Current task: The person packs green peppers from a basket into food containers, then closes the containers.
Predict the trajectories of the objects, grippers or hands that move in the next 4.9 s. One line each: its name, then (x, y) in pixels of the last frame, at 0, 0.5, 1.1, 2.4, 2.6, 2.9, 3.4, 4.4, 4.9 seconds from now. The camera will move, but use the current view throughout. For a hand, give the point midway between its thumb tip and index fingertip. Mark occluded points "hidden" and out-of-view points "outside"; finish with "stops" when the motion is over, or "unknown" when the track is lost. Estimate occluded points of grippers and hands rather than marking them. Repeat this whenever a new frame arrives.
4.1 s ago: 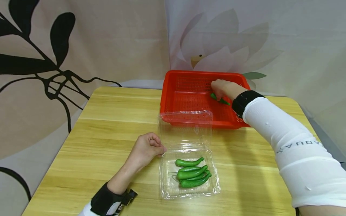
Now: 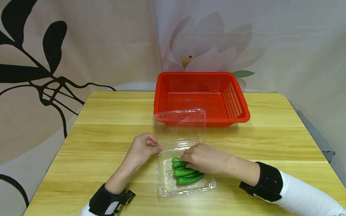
single green pepper: (182, 164) (207, 153) stops
clear plastic clamshell container: (183, 155) (183, 155) (183, 155) (197, 149) (198, 149) (198, 148) (198, 148) (201, 153) (201, 151)
left hand: (158, 148) (158, 147) (163, 145) (171, 140) (170, 139) (171, 139) (172, 136) (173, 134) (171, 145)
right hand: (182, 166) (185, 161) (193, 155) (222, 112) (221, 112) (222, 112) (225, 116) (229, 147) (227, 157)

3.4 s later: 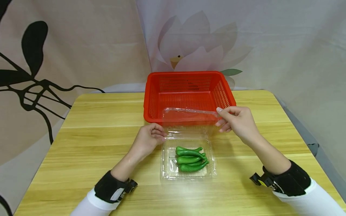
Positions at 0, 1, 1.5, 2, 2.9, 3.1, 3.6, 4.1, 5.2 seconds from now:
left hand: (163, 137) (164, 134) (162, 145) (163, 153) (165, 158) stops
right hand: (215, 114) (219, 145) (217, 154) (216, 156) (216, 157) (216, 157) (214, 162) (215, 165) (216, 167)

